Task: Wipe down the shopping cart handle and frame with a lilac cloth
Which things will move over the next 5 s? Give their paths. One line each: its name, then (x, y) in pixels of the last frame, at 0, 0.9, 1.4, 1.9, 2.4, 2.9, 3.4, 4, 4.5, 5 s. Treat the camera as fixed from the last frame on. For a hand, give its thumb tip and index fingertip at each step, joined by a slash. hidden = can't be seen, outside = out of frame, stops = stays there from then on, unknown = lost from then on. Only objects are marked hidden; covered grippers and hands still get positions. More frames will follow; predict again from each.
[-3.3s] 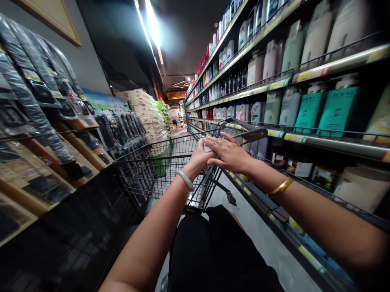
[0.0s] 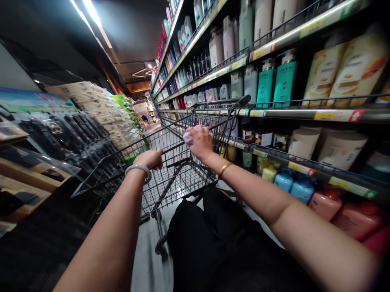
lilac cloth: (188, 137) (193, 149) (175, 168) (177, 178) (182, 176) (188, 167) (191, 155) (193, 153) (200, 150) (204, 151)
black wire shopping cart: hidden (172, 161) (173, 161) (173, 159) (174, 164) (173, 169) (172, 168) stops
right hand: (189, 142)/(184, 135) (194, 155)/(189, 149) (178, 167)/(172, 162) (175, 180)/(172, 177) (184, 174)/(178, 171) (188, 167)/(184, 164) (193, 159)/(189, 155) (195, 156)/(192, 152) (201, 154)/(198, 150) (206, 155)/(203, 150)

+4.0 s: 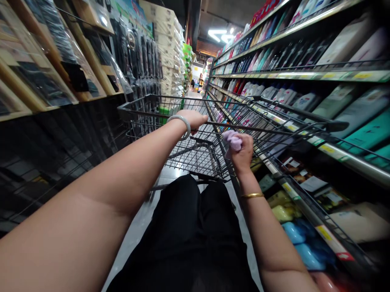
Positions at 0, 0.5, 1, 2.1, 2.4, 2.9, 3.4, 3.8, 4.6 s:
lilac cloth: (233, 141) (240, 143) (243, 147) (252, 148) (250, 153) (261, 156) (244, 164) (235, 159) (208, 161)
left hand: (208, 118)/(197, 132) (207, 118)/(196, 132) (206, 118)/(196, 132) (206, 118)/(196, 132) (205, 118)/(196, 131) (205, 118)/(194, 132) (204, 119)/(194, 133) (201, 120)/(194, 134) (201, 130)/(194, 128)
right hand: (232, 145)/(232, 140) (238, 147)/(239, 142) (242, 151)/(243, 145) (251, 152)/(252, 146) (254, 154)/(255, 148) (264, 159)/(266, 152) (241, 167)/(247, 163) (228, 160)/(235, 156) (204, 164)/(207, 157)

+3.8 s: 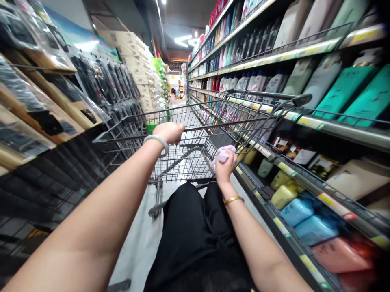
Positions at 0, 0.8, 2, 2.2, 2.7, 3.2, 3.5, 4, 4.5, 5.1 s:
lilac cloth: (224, 155) (200, 165) (187, 169) (186, 167) (191, 163) (203, 160) (212, 158) (200, 161) (202, 162) (202, 164)
left hand: (181, 129)/(178, 143) (184, 137)/(177, 138) (180, 125)/(175, 137) (180, 126)/(175, 137) (180, 125)/(175, 138) (179, 125)/(174, 137) (187, 128)/(181, 131) (188, 126)/(182, 130) (188, 128)/(182, 132) (190, 129)/(184, 134)
right hand: (219, 158)/(224, 153) (197, 168)/(198, 161) (188, 174)/(184, 168) (188, 170)/(185, 163) (195, 169)/(191, 164) (205, 167)/(204, 160) (211, 165)/(212, 159) (202, 167)/(203, 160) (203, 169)/(204, 163) (204, 171)/(204, 165)

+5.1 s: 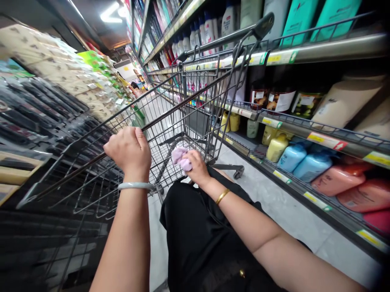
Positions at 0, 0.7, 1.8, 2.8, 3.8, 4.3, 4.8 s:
lilac cloth: (182, 159) (195, 149) (184, 156) (175, 167) (143, 155) (137, 149) (124, 155)
black wire shopping cart: (161, 138) (166, 138) (163, 136) (153, 146) (145, 150) (145, 152) (144, 154)
left hand: (139, 130)/(139, 138) (139, 130)/(140, 135) (140, 130)/(142, 137) (140, 132)/(146, 138) (99, 151)/(113, 161) stops
right hand: (187, 164)/(184, 159) (196, 154)/(196, 148) (188, 164)/(186, 158) (180, 166)/(172, 163) (149, 153)/(141, 151) (140, 155)/(134, 151) (133, 159)/(127, 153)

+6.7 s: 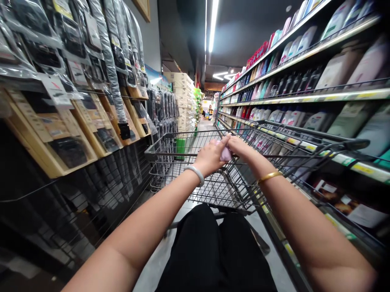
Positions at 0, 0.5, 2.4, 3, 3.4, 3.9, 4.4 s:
lilac cloth: (225, 153) (203, 151) (179, 156) (196, 165) (191, 166) (183, 172) (187, 175)
black wire shopping cart: (219, 166) (222, 168) (225, 169) stops
left hand: (225, 160)/(228, 137) (204, 157)/(207, 147) (182, 162)/(182, 154) (199, 172)/(202, 164) (192, 171)/(192, 161) (180, 176)/(180, 167) (185, 178)/(185, 170)
right hand: (223, 138)/(219, 146) (226, 146)/(229, 154) (210, 148)/(216, 155) stops

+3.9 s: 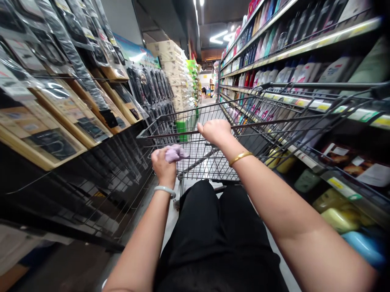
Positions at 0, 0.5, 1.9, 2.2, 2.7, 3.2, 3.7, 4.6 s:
lilac cloth: (175, 153) (179, 156) (188, 159) (201, 171) (197, 168) (186, 163) (171, 165) (186, 168)
left hand: (172, 157)/(170, 149) (178, 159)/(176, 151) (187, 163)/(186, 155) (200, 178)/(205, 170) (193, 174)/(198, 166) (183, 166)/(180, 158) (171, 166)/(165, 160) (185, 167)/(183, 159)

